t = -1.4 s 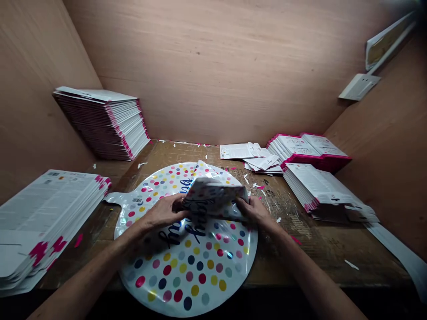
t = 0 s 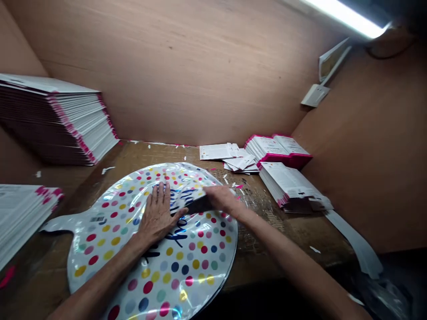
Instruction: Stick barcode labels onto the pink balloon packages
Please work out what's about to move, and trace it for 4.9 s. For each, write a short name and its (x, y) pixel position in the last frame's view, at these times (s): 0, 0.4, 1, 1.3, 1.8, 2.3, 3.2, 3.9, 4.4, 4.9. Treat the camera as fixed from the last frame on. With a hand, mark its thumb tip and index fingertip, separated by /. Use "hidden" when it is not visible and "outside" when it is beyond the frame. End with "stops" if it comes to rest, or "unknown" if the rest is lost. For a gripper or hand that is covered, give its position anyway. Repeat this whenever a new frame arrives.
polka dot birthday foil balloon: (199, 197) (261, 134) (170, 264) (166, 250) (168, 212) (176, 204) (181, 217) (166, 257) (193, 259) (192, 255)
white and pink balloon package: (15, 213) (15, 213) (15, 213) (15, 213) (15, 213) (15, 213) (15, 213) (15, 213) outside outside
left hand: (184, 208)/(168, 186) (191, 215)/(179, 194) (158, 248)/(152, 258) (135, 264)/(158, 240) (143, 235)/(147, 237) (144, 218)/(142, 219) (162, 218)/(158, 218) (158, 224)/(155, 216) outside (22, 240)/(7, 240)
right hand: (211, 191)/(206, 191) (218, 182)/(217, 174) (198, 256)/(183, 239) (193, 258)/(178, 250) (191, 214)/(188, 218) (159, 225)/(157, 222) (195, 206)/(201, 213) (154, 240)/(162, 237) (185, 237)/(197, 242) (190, 231)/(193, 238)

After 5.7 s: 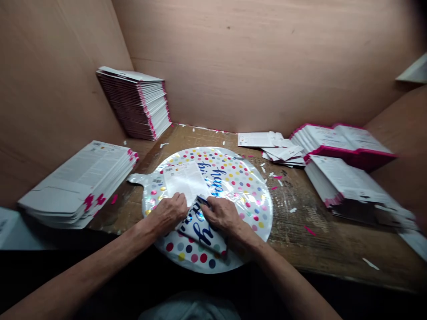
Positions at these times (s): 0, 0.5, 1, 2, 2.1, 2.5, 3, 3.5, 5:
polka dot birthday foil balloon: (204, 228) (208, 222) (208, 204) hidden hidden hidden hidden hidden hidden
white and pink balloon package: (185, 185) (183, 178) (190, 162) (222, 193) (220, 195) (233, 204) (251, 216) (255, 220) (265, 222)
left hand: (186, 207)/(184, 209) (181, 197)/(182, 204) (198, 191)/(187, 183) (203, 192)/(230, 195) (203, 190)/(232, 195) (212, 199)/(204, 214) (239, 222)/(239, 209) (241, 223)/(241, 209) (238, 230)/(224, 211)
right hand: (201, 205)/(208, 212) (207, 199)/(214, 198) (217, 186)/(219, 185) unknown

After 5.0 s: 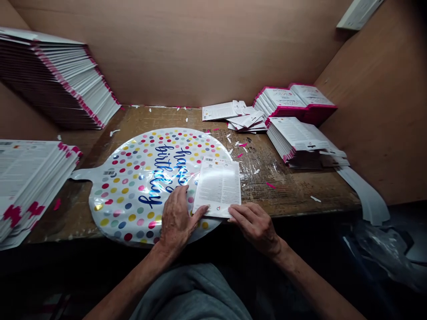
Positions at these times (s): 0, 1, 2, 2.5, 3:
polka dot birthday foil balloon: (160, 182) (160, 182) (160, 182) (160, 182) (168, 177)
white and pink balloon package: (218, 188) (166, 176) (309, 127) (303, 134) (303, 134)
left hand: (203, 204)/(189, 189) (144, 195)/(151, 199) (168, 167)/(170, 171) (180, 201)/(173, 181) unknown
right hand: (231, 220)/(227, 210) (156, 202)/(161, 204) (339, 124)/(337, 136) (183, 167)/(183, 160) (101, 175)/(104, 176)

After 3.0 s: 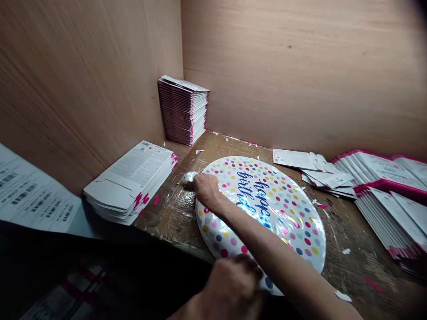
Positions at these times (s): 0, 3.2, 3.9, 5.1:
polka dot birthday foil balloon: (259, 213) (258, 210) (249, 204) (328, 234)

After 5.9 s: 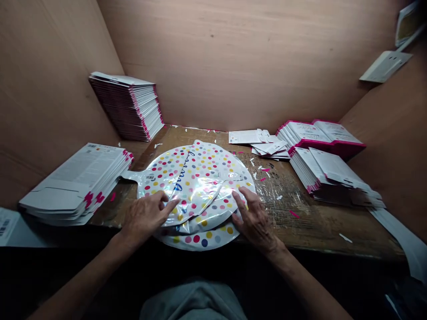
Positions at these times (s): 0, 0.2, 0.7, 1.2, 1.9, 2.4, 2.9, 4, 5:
polka dot birthday foil balloon: (199, 188) (195, 186) (204, 161) (205, 162) (204, 162) (204, 161) (222, 168) hidden (198, 186)
stack of polka dot foil balloons: (197, 204) (197, 204) (197, 204) (197, 204) (197, 204) (197, 204) (185, 211) (213, 181) (213, 181)
left hand: (177, 201)/(166, 208) (185, 183)/(188, 176) unknown
right hand: (237, 210)/(232, 194) (231, 204)/(219, 193) (221, 163)/(228, 171) (225, 177)/(229, 164) (227, 162)/(231, 168) (217, 173)/(213, 164) (229, 190)/(227, 190) unknown

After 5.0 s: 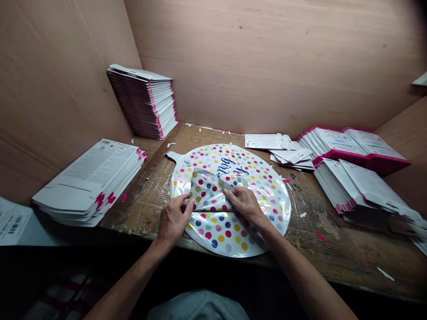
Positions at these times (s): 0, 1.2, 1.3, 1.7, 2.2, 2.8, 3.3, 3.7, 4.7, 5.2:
polka dot birthday foil balloon: (213, 194) (228, 192) (230, 193) (235, 192) (214, 220) (238, 230) (256, 227) (212, 225) (221, 205) (223, 227)
white and pink balloon package: (87, 173) (87, 173) (87, 173) (87, 173) (87, 173) (91, 175) (191, 189) (186, 183) (198, 175) (209, 181)
left hand: (193, 202)/(192, 197) (215, 188)/(211, 194) (215, 186)/(211, 189) (218, 186)/(213, 184) (204, 190)/(201, 193) (116, 185)/(109, 184) (208, 183)/(197, 188) (189, 200)/(189, 201) (208, 193)/(196, 187) (193, 186)/(220, 181)
right hand: (227, 191)/(232, 201) (243, 189)/(246, 194) (243, 189)/(246, 194) (230, 184)/(233, 179) (209, 199)/(219, 207) (229, 206)/(235, 215) (252, 205)/(253, 212) (208, 203)/(213, 209) (220, 221)/(229, 190) (229, 226)/(219, 211)

